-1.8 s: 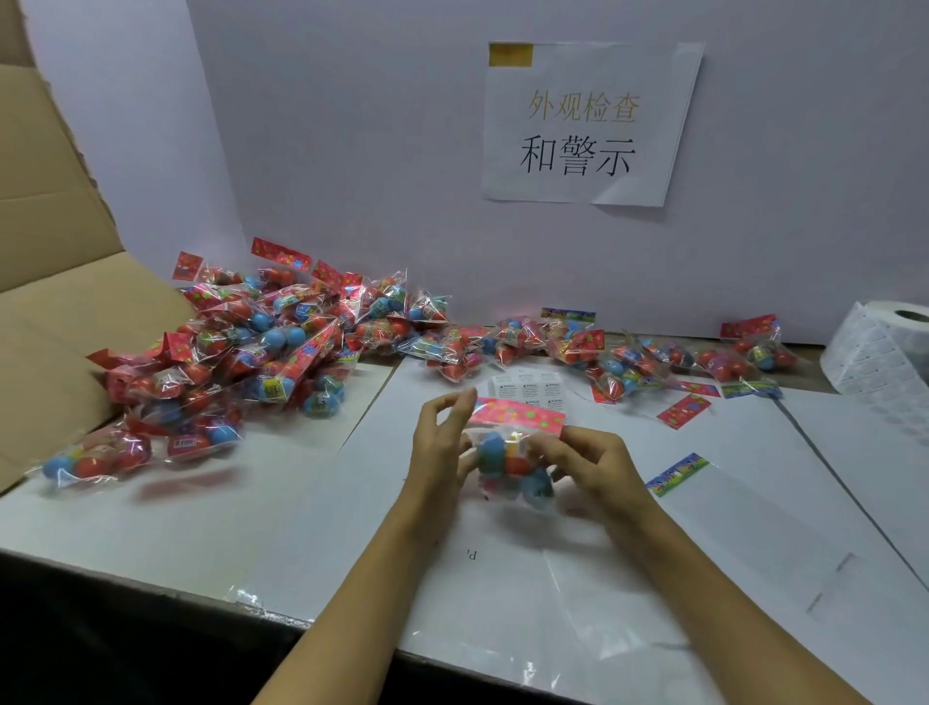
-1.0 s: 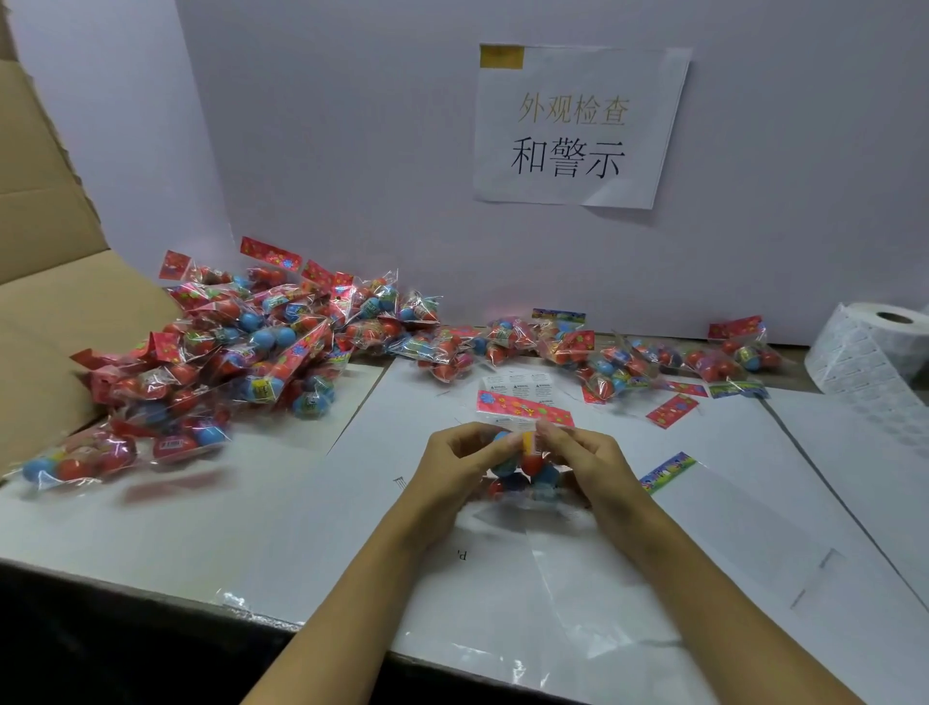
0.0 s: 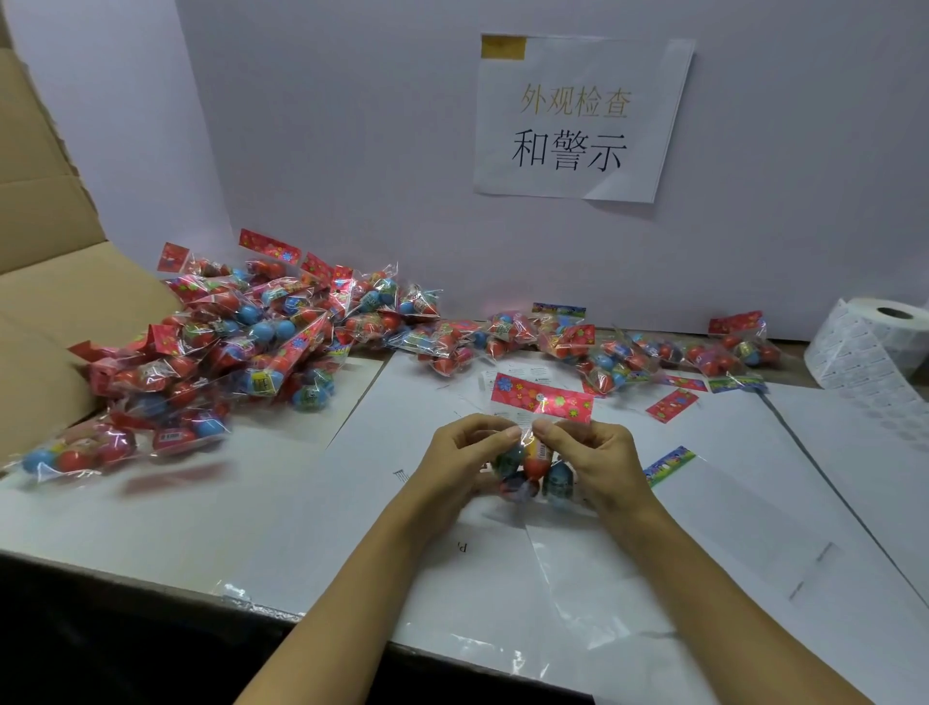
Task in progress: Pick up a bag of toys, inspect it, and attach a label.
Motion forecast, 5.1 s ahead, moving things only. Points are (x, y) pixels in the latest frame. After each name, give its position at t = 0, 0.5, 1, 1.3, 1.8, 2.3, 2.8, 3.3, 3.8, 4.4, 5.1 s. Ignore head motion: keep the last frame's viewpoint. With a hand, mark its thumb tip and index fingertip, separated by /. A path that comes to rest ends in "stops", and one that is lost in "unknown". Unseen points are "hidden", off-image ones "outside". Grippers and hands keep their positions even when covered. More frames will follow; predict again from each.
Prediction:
clear bag of toy eggs with red header: (536, 448) (512, 398) (527, 410) (523, 400) (514, 409) (508, 395) (518, 386) (519, 372) (520, 372) (497, 382) (532, 382)
left hand: (521, 431)/(525, 434) (499, 410)/(498, 406) (522, 433)/(520, 418) (506, 427)/(506, 410) (500, 411)/(484, 395) (501, 406)/(480, 390) (523, 427)/(523, 443) (503, 416)/(521, 431) (500, 414)/(513, 419) (507, 423)/(503, 421) (505, 408)/(505, 406)
right hand: (538, 422)/(531, 434) (546, 414)/(566, 394) (550, 416)/(546, 415) (525, 429)/(534, 404) (533, 428)/(524, 413) (519, 430)/(510, 442) (527, 423)/(521, 447) (551, 403)/(520, 426) (551, 401)/(544, 423) (532, 413)/(526, 410) (546, 407)/(526, 408)

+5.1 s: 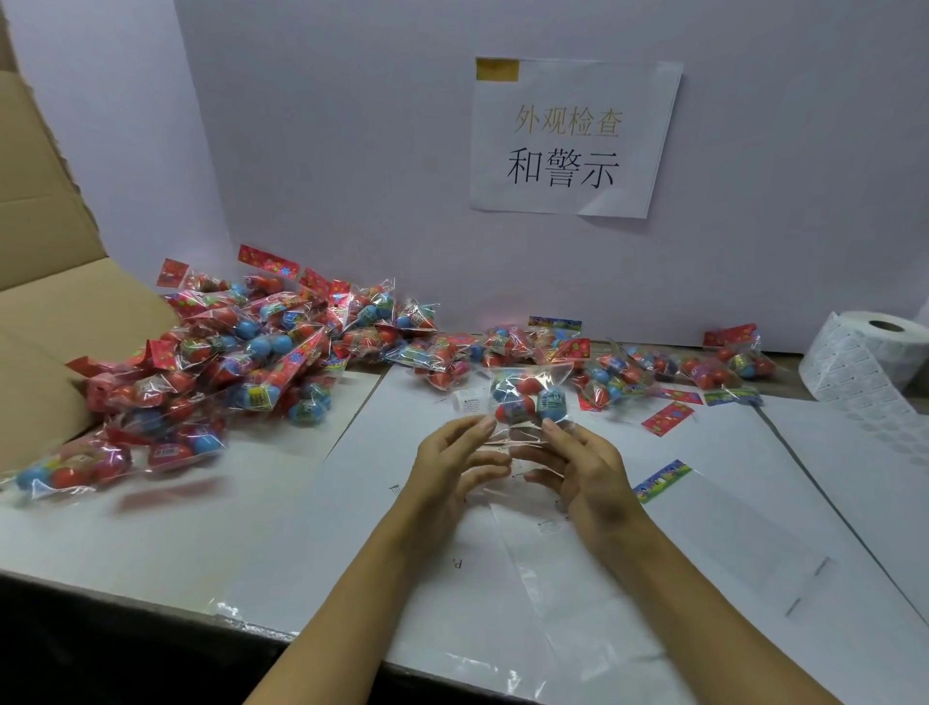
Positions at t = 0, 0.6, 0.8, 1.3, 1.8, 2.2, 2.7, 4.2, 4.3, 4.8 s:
clear bag of toy eggs with red header: (527, 397) (520, 406) (523, 402) (522, 397) (523, 394) (543, 425) (515, 473) (422, 425) stops
left hand: (500, 422)/(500, 421) (501, 424)/(501, 431) (493, 418)/(500, 430) (489, 415)/(495, 423) (481, 420)/(498, 415) (511, 447)/(515, 450) (504, 447)/(514, 457) (532, 471)/(499, 406) (525, 477)/(509, 408) (524, 477)/(510, 412)
right hand: (541, 422)/(521, 422) (525, 431)/(539, 465) (539, 420)/(542, 457) (564, 404)/(529, 439) (579, 402)/(532, 435) (565, 405)/(547, 425) (520, 446)/(513, 460) (554, 448)/(573, 403) (552, 451)/(558, 423) (519, 481)/(517, 467)

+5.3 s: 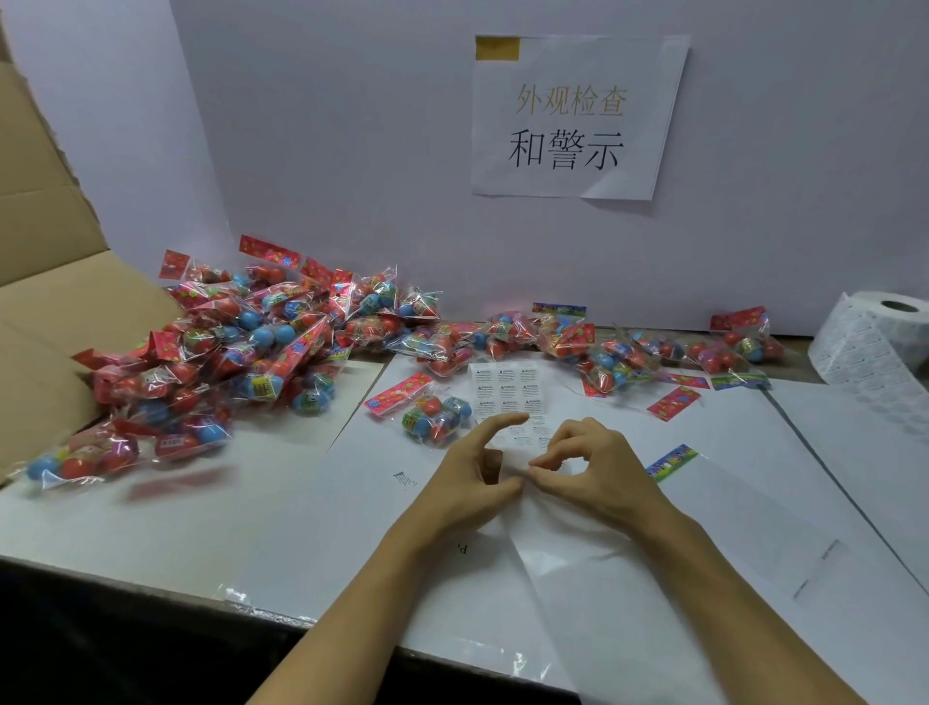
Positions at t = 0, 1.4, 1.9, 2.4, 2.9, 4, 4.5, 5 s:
clear bag of toy eggs with red header: (425, 413) (425, 413) (425, 413) (425, 413) (432, 411) (519, 452) (533, 433) (500, 402)
white label backing sheet: (536, 480) (538, 460) (534, 474) stops
small printed sticker label: (528, 465) (595, 409) (559, 426) (527, 430) (553, 401) (581, 379) (606, 374) (570, 399)
left hand: (517, 475)/(528, 414) (549, 461)/(540, 459) (533, 441)/(519, 482) (528, 439)/(540, 436) (438, 435)/(419, 391) (513, 430)/(502, 401) (544, 471)/(502, 388) (511, 430)/(509, 385)
right hand: (525, 471)/(528, 468) (605, 397)/(608, 401) (559, 425)/(563, 428) (529, 429)/(531, 426) (548, 414)/(557, 398) (526, 434)/(581, 378) (549, 414)/(605, 373) (575, 403)/(573, 399)

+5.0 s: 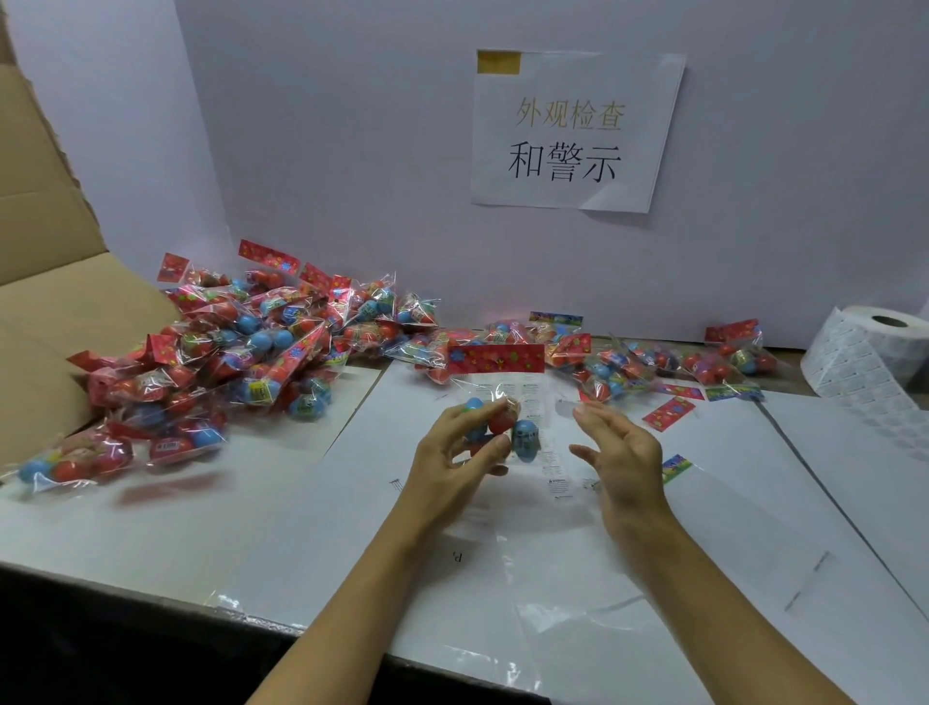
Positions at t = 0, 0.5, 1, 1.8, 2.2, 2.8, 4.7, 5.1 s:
clear bag of toy eggs with red header: (498, 410) (492, 410) (492, 410) (485, 406) (490, 407) (495, 410) (650, 493) outside
small printed sticker label: (566, 408) (525, 440) (522, 440) (516, 434) (523, 436) (527, 439) hidden hidden
left hand: (508, 438)/(507, 394) (514, 444)/(503, 392) (512, 444)/(502, 395) (506, 440)/(493, 388) (511, 442)/(498, 390) (514, 444)/(503, 392) (558, 488)/(552, 468) unknown
right hand: (572, 412)/(569, 408) (530, 437)/(526, 443) (526, 437)/(524, 439) (529, 434)/(533, 427) (537, 428)/(543, 428) (534, 424)/(554, 398) (689, 503)/(684, 490) outside

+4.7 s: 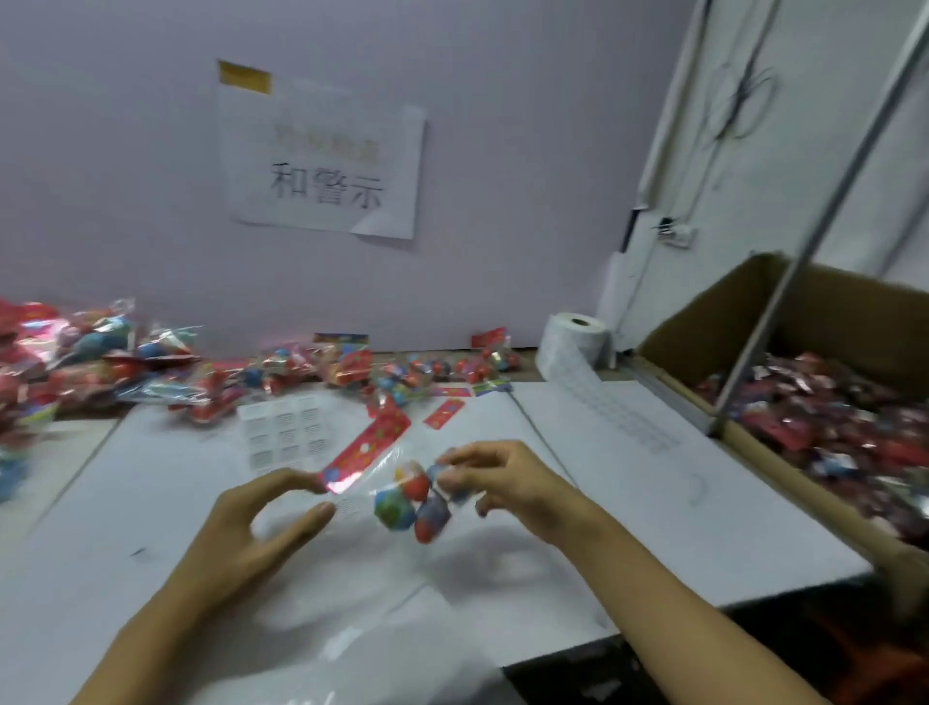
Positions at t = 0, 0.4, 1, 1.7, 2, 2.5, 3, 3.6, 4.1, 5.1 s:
clear bag of toy eggs with red header: (402, 484) (666, 562) hidden hidden hidden hidden hidden hidden hidden hidden
clear bag of toy eggs with blue-green header: (396, 385) (396, 385) (396, 385) (396, 385) (386, 383) (325, 408) (265, 461) (286, 496) (298, 504) (314, 489)
right hand: (442, 484)/(441, 474) (683, 522)/(666, 511) (500, 472)/(496, 476) (315, 422)/(319, 418) (367, 422)/(380, 398) (348, 400)/(336, 395) (345, 426)/(334, 430) (314, 456)/(300, 477) (301, 465)/(292, 481) (323, 450)/(318, 468)

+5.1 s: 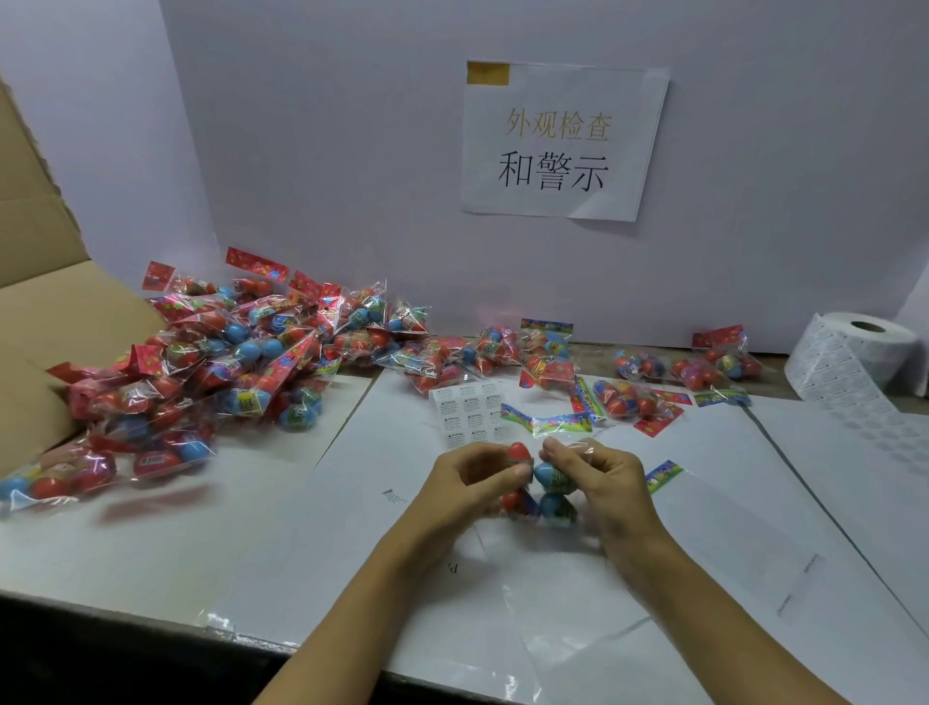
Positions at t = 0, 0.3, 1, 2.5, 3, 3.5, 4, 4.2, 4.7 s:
clear bag of toy eggs with blue-green header: (537, 477) (528, 456) (514, 443) (511, 466) (527, 439) (523, 419) (533, 413) (531, 416) (491, 418)
left hand: (531, 467)/(527, 453) (513, 459)/(515, 446) (505, 450)/(503, 433) (498, 435)/(503, 449) (534, 465)/(534, 471) (525, 455)/(532, 468) (497, 433)/(522, 455) (496, 434)/(513, 456) (510, 458)/(504, 471)
right hand: (548, 440)/(538, 456) (543, 433)/(543, 428) (529, 457)/(553, 450) (526, 464)/(523, 442) (544, 435)/(538, 422) (526, 449)/(527, 483) (566, 418)/(526, 452) (577, 418)/(536, 470) (565, 422)/(553, 433)

